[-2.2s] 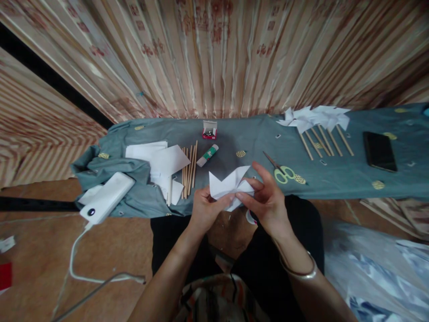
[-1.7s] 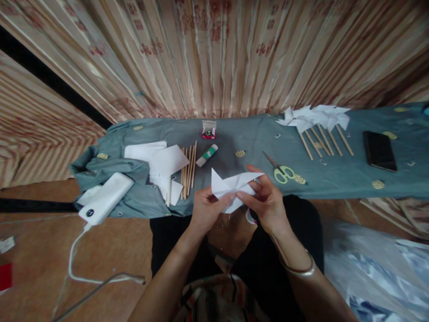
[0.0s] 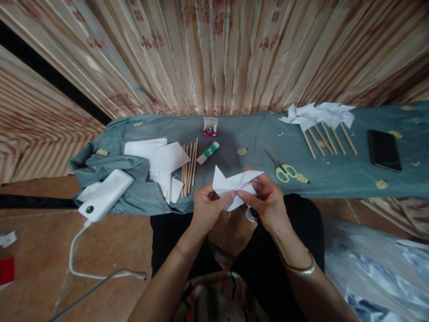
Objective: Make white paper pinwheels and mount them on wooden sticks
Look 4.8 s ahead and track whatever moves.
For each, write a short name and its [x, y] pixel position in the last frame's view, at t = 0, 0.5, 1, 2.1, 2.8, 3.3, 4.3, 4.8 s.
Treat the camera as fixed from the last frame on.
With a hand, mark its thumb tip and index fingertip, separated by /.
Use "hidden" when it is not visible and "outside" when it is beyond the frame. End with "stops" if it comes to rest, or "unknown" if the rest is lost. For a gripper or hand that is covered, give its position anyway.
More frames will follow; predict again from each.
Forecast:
white paper pinwheel: [235, 188] [236, 188] [236, 188] [256, 174] [254, 175] [254, 176] [256, 211] [259, 218]
wooden stick: [195, 162] [195, 162] [195, 162] [195, 163] [195, 160] [197, 153] [251, 194] [259, 198]
left hand: [239, 195]/[232, 185] [239, 195]/[232, 185] [240, 193]/[233, 185] [196, 148]/[195, 146] [197, 142]/[198, 143] [197, 132]/[198, 133] [257, 199]/[247, 200] [254, 204]/[251, 203]
right hand: [237, 193]/[244, 171] [236, 192]/[241, 176] [237, 192]/[241, 179] [258, 175]/[260, 168] [257, 175]/[257, 166] [257, 175]/[257, 166] [265, 216]/[284, 188] [264, 223]/[266, 205]

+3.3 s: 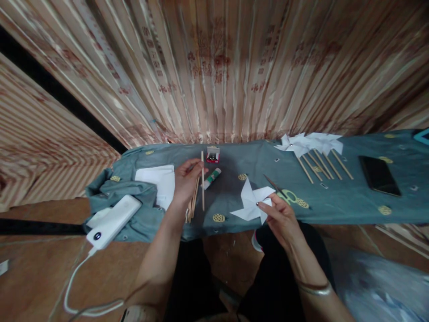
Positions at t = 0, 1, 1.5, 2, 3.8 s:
white paper pinwheel: [255, 203] [257, 239] [261, 247] hidden [230, 219]
wooden stick: [203, 181] [251, 224] [257, 227] [258, 226] [228, 264]
left hand: [203, 162]/[204, 162] [257, 227]/[250, 228] [255, 232]/[253, 230] [256, 233]/[253, 230] [235, 230]/[230, 230]
right hand: [258, 202]/[257, 193] [266, 244]/[278, 218] [266, 252]/[265, 233] unknown

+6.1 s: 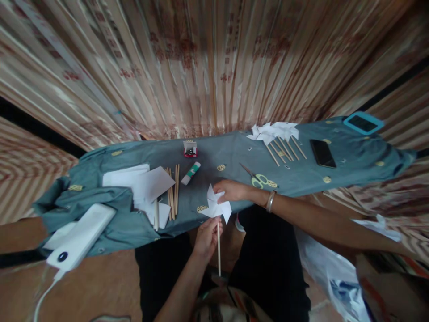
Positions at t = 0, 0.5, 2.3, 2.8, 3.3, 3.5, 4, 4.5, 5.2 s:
white paper pinwheel: [217, 205] [216, 207] [216, 206] [215, 206] [216, 205] [215, 205] [213, 205] [208, 195] [211, 181]
wooden stick: [219, 240] [218, 242] [220, 241] [218, 241] [220, 240] [220, 241] [216, 241] [210, 233] [216, 214]
left hand: [221, 217]/[220, 217] [221, 219]/[221, 219] [221, 218]/[220, 218] [221, 218]/[220, 217] [221, 217]/[220, 217] [221, 218]/[220, 217] [219, 217]/[218, 217] [213, 209]/[211, 209] [216, 195]/[213, 197]

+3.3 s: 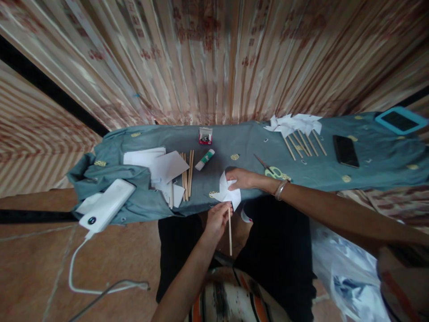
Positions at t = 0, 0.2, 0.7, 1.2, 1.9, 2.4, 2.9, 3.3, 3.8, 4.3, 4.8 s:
white paper pinwheel: [227, 191] [227, 191] [225, 190] [222, 180] [226, 166] [230, 163] [234, 164] [227, 158] [228, 153] [237, 157] [237, 157]
wooden stick: [230, 224] [230, 224] [226, 223] [221, 215] [229, 198] [230, 195] [231, 194] [230, 189] [230, 184] [232, 187] [233, 187]
left hand: [233, 203]/[231, 203] [233, 203]/[231, 203] [231, 202]/[229, 202] [225, 193]/[224, 194] [231, 180]/[227, 182] [235, 185]/[230, 182] [238, 186]/[232, 183] [234, 181]/[229, 177] [233, 184]/[229, 180] [237, 189]/[232, 185] [237, 189]/[232, 184]
right hand: [227, 192]/[226, 188] [228, 191]/[226, 187] [226, 187]/[226, 184] [245, 180]/[245, 171] [224, 205]/[227, 204] [233, 192]/[233, 195] [247, 174]/[244, 176] [236, 185]/[234, 187] [228, 197]/[229, 197] [250, 169]/[245, 170] [246, 172]/[244, 177]

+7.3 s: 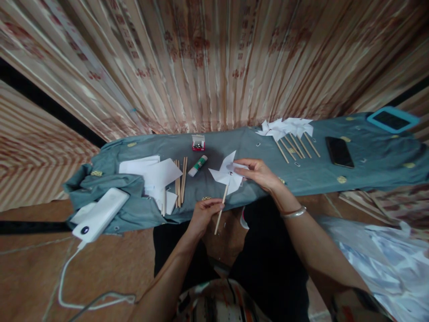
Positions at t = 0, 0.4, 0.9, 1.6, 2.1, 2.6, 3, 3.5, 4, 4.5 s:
white paper pinwheel: [229, 174] [232, 174] [229, 171] [222, 167] [222, 165] [219, 163] [220, 162] [220, 163] [225, 166] [225, 166]
wooden stick: [223, 204] [223, 204] [222, 202] [218, 198] [218, 195] [217, 193] [218, 191] [218, 193] stops
left hand: [225, 205]/[224, 202] [226, 205]/[225, 202] [225, 203]/[223, 199] [222, 198]/[218, 195] [222, 196]/[218, 193] [220, 194]/[217, 191] [222, 192]/[219, 189] [221, 194]/[218, 191] [224, 197]/[221, 194] [225, 196]/[221, 193]
right hand: [233, 172]/[230, 165] [236, 177]/[232, 166] [231, 176]/[230, 167] [238, 169]/[234, 167] [233, 174]/[233, 177] [227, 179]/[224, 185] [224, 182]/[220, 189] [243, 167]/[239, 171] [241, 162]/[239, 163] [237, 165]/[235, 167]

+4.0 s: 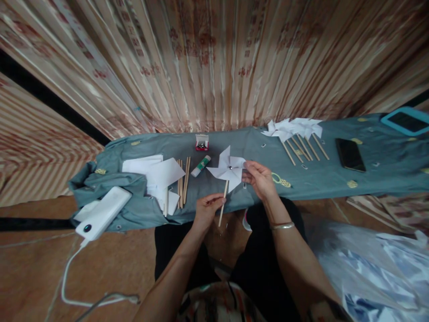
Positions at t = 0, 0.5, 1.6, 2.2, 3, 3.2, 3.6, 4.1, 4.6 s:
right hand: [245, 164]/[243, 164] [241, 167]/[239, 169] [240, 174]/[239, 171] [244, 169]/[240, 172] [231, 179]/[230, 185] [232, 179]/[233, 186] [223, 183]/[225, 190] [245, 168]/[244, 169] [239, 173]/[240, 176]

